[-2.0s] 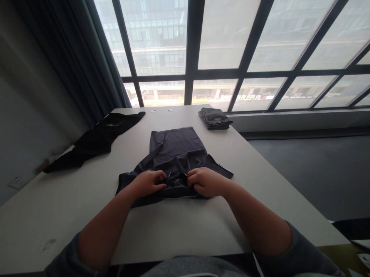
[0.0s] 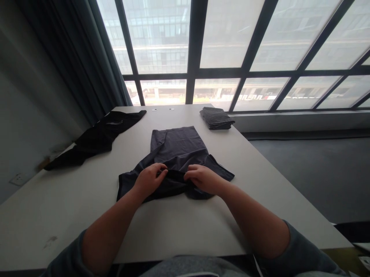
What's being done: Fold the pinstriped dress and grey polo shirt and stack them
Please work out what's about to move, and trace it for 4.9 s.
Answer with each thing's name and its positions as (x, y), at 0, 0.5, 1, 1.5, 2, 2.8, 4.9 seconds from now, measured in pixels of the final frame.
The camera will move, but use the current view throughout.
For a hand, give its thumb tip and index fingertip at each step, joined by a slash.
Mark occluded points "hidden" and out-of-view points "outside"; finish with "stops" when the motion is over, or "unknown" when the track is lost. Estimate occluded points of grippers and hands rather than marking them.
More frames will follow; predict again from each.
dark grey polo shirt: (176, 158) (174, 163) (165, 193) (175, 191) (186, 194) (189, 184) (190, 161)
left hand: (166, 170)/(167, 167) (141, 183)/(143, 174) (124, 222)/(124, 225) (205, 168)/(203, 169) (223, 165)/(227, 162) (158, 158)/(163, 151) unknown
right hand: (192, 178)/(185, 181) (225, 174)/(218, 177) (223, 223)/(209, 202) (253, 181)/(247, 174) (232, 225)/(233, 219) (249, 170)/(250, 169) unknown

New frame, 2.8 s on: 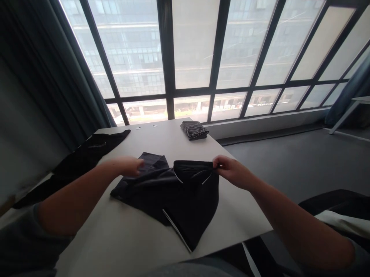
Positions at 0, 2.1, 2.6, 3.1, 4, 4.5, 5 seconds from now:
dark grey polo shirt: (171, 192) (157, 169) (148, 227) (162, 188) (161, 193) (159, 196) (159, 201)
left hand: (141, 173)/(146, 166) outside (17, 155)/(31, 160) (144, 159)/(140, 153) (141, 174)/(142, 166) (138, 222)/(144, 204) (128, 191)/(130, 182)
right hand: (214, 171)/(215, 170) outside/(255, 20) (223, 126)/(227, 127) (173, 153)/(177, 148) (190, 160)/(190, 154) (183, 198)/(178, 184) (189, 169)/(187, 165)

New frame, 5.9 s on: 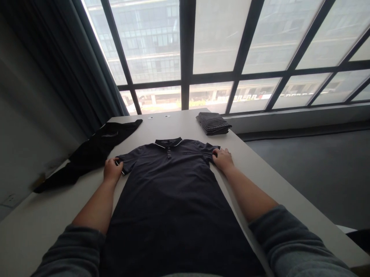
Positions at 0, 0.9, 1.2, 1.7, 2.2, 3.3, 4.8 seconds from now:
dark grey polo shirt: (172, 199) (177, 198) (177, 196) (177, 196) (177, 196) (172, 191) (168, 194)
left hand: (122, 162)/(118, 159) (159, 156)/(155, 149) (146, 155)/(143, 152) (152, 151)/(148, 147) (163, 148)/(158, 144) (133, 170)/(137, 163) (131, 185)/(132, 175)
right hand: (214, 155)/(214, 153) (212, 154)/(213, 148) (212, 153)/(212, 148) (214, 153)/(214, 147) (215, 154)/(214, 151) (211, 153)/(209, 149) (203, 161)/(204, 160)

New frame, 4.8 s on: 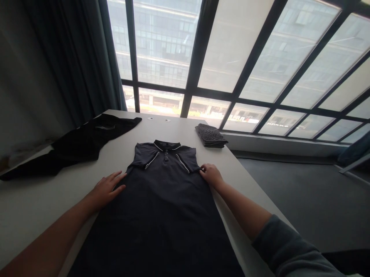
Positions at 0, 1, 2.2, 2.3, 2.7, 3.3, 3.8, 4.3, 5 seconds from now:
dark grey polo shirt: (162, 200) (162, 200) (167, 194) (168, 195) (166, 196) (162, 203) (149, 202) (160, 198) (172, 192)
left hand: (124, 185)/(126, 174) (128, 190)/(129, 176) (161, 149)/(158, 144) (161, 148)/(158, 143) (158, 151)/(157, 146) (112, 234)/(113, 212) (97, 247)/(99, 249) (114, 237)/(125, 229) (153, 249)/(160, 216)
right hand: (201, 171)/(201, 170) (193, 181)/(195, 169) (178, 151)/(180, 145) unknown

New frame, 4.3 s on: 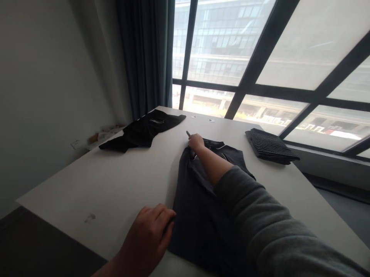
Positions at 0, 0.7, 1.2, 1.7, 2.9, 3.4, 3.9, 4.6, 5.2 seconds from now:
dark grey polo shirt: (202, 200) (213, 198) (205, 194) (207, 192) (217, 190) (219, 191) (215, 192) (209, 190) (210, 188)
left hand: (168, 220)/(177, 218) (192, 247)/(201, 218) (174, 241)/(171, 254) (182, 251)/(182, 249) (265, 239)/(274, 236) (285, 268)/(288, 268) (225, 256)/(222, 258) (221, 273)/(218, 262) (209, 236)/(225, 225)
right hand: (193, 140)/(191, 140) (196, 150)/(198, 147) (192, 144)/(195, 140) (193, 143)/(195, 137) (240, 153)/(237, 151) (237, 147)/(236, 146) unknown

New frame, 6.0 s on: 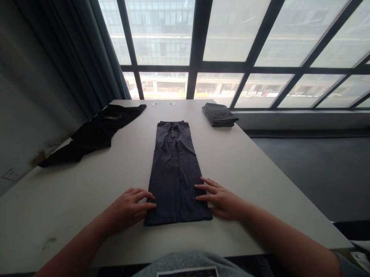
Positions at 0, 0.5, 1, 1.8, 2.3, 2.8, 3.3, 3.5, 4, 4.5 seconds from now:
dark grey polo shirt: (176, 168) (175, 171) (178, 173) (177, 163) (176, 162) (179, 186) (178, 186) (178, 187) (179, 182) (180, 194)
left hand: (143, 209)/(155, 208) (148, 207)/(162, 207) (152, 209)/(158, 207) (160, 172)/(162, 167) (178, 189)/(180, 174) (166, 188)/(170, 175) (162, 141)/(159, 135) (163, 140)/(162, 137) (162, 139)/(161, 134) (155, 171)/(162, 170)
right hand: (210, 205)/(196, 199) (201, 204)/(191, 201) (204, 197)/(203, 198) (198, 169)/(196, 163) (188, 180)/(184, 167) (195, 195)/(189, 179) (188, 142)/(186, 140) (189, 139)/(186, 138) (194, 139)/(192, 131) (200, 167)/(193, 167)

